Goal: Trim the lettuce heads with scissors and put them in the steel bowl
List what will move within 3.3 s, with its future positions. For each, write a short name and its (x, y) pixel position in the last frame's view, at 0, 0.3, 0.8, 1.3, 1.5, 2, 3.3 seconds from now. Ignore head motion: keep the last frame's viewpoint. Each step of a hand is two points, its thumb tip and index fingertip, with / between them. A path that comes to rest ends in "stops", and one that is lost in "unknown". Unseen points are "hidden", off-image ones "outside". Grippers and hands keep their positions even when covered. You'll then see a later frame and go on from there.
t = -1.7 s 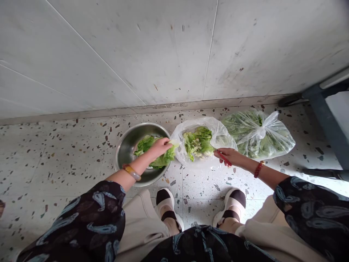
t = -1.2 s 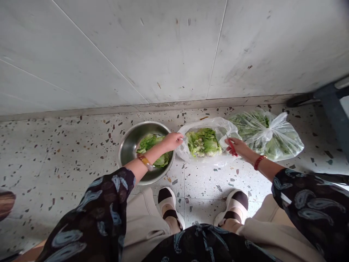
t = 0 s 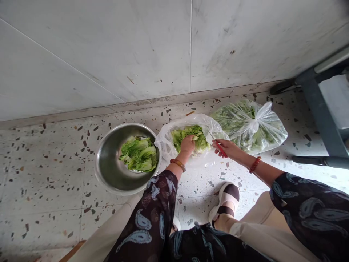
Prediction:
red-handled scissors: (219, 146) (217, 149) (213, 156) (209, 161) (207, 161) (205, 162) (213, 148)
leafy lettuce head: (198, 140) (190, 140) (191, 154) (188, 157) (189, 161) (189, 165) hidden
left hand: (195, 141)/(197, 137) (190, 137)/(188, 135) (196, 151)/(191, 147) (193, 154)/(188, 149) (196, 155)/(190, 153) (196, 159)/(190, 155) (187, 146)/(188, 146)
right hand: (211, 144)/(211, 145) (209, 150)/(208, 146) (205, 162)/(201, 150) (200, 167)/(204, 164) (198, 167)/(203, 163) (195, 168)/(199, 164) (203, 149)/(208, 151)

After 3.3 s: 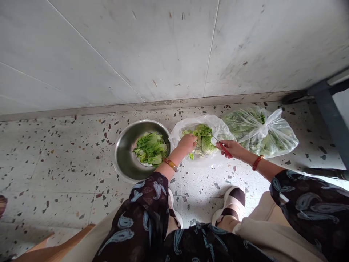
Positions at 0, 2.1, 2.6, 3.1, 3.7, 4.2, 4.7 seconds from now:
red-handled scissors: (222, 146) (223, 138) (218, 151) (229, 140) stops
left hand: (197, 143)/(198, 143) (198, 140)/(200, 140) (196, 141)/(195, 138) (212, 149)/(207, 146) (212, 146)/(209, 146) (215, 142)/(208, 140) unknown
right hand: (213, 146)/(217, 149) (214, 138)/(213, 136) (212, 150)/(216, 152) (221, 136)/(223, 139) stops

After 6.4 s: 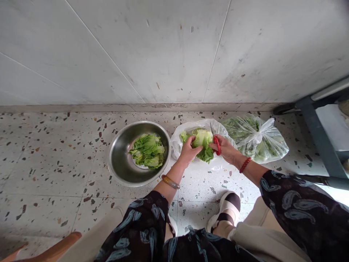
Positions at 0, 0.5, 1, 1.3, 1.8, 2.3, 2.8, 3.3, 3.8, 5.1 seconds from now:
red-handled scissors: (215, 141) (218, 142) (217, 141) (221, 140) (217, 145) (218, 149) (213, 141) (212, 143) (221, 153) (220, 153)
large lettuce head: (203, 143) (202, 144) (204, 148) (196, 149) (199, 153) (198, 155) (206, 152) (206, 153) (202, 147) (207, 149)
left hand: (205, 147)/(198, 139) (199, 150)/(196, 138) (201, 153)/(200, 141) (193, 148)/(194, 141) (197, 154)/(198, 142) (198, 154)/(197, 144) (209, 161)/(204, 134) (213, 157)/(210, 148) (204, 149)/(201, 143) (209, 151)/(206, 147)
right hand: (206, 146)/(209, 138) (210, 149)/(211, 140) (209, 148)/(211, 140) (212, 147)/(214, 142) (212, 146)/(211, 142) (210, 150)/(207, 149) (207, 152)/(206, 135) (207, 150)/(207, 138) (217, 161)/(212, 148) (214, 157)/(214, 156)

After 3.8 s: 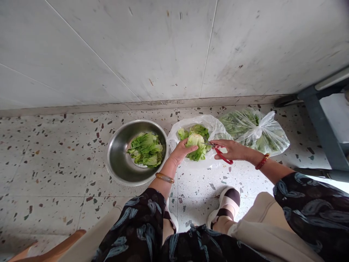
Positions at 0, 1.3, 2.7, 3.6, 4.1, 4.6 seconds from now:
red-handled scissors: (218, 151) (217, 150) (221, 144) (218, 149) stops
large lettuce head: (196, 146) (202, 149) (204, 148) (147, 157) stops
left hand: (200, 148)/(198, 141) (205, 149)/(204, 144) (206, 157)/(207, 147) (179, 140)/(179, 140) (205, 153)/(204, 150) (199, 150)/(199, 143)
right hand: (214, 158)/(210, 146) (211, 155)/(211, 153) (213, 144)/(212, 143) (210, 148)/(213, 151) (212, 149)/(213, 150) (212, 147)/(213, 147)

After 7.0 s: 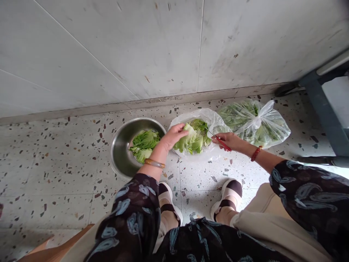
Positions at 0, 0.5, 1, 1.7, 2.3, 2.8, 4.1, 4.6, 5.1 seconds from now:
small lettuce head: hidden hidden (198, 138) (194, 140) (197, 145) (200, 150) (141, 152) stops
left hand: (191, 133)/(190, 131) (173, 137)/(175, 136) (208, 149)/(204, 146) (193, 135)/(191, 134) (196, 141)/(194, 140) (202, 145)/(201, 143) (191, 136)/(188, 134) (189, 140)/(187, 140) (198, 152)/(195, 151)

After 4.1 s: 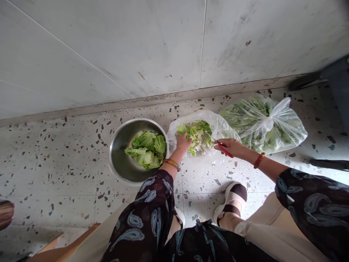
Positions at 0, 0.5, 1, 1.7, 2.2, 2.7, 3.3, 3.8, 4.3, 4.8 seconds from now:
red-handled scissors: (222, 148) (222, 148) (222, 150) (219, 148) (230, 135) (219, 127) (248, 121) (235, 124) (261, 120) (251, 122)
open white plastic bag: (201, 136) (201, 136) (201, 136) (201, 136) (198, 140) (193, 138) (204, 137) (198, 143) (212, 138) (207, 140)
left hand: (193, 139)/(189, 136) (191, 143)/(188, 143) (200, 156)/(197, 154) (186, 137)/(185, 138) (202, 154)/(201, 146) (217, 177)/(215, 161) (212, 155)/(211, 150) unknown
right hand: (212, 147)/(215, 149) (212, 148)/(215, 150) (213, 150)/(216, 152) (208, 148)/(211, 148) (220, 136)/(225, 127) (205, 132)/(210, 122) (231, 129)/(240, 117) (219, 133)/(224, 118) (245, 124)/(252, 116) (236, 126)/(244, 117)

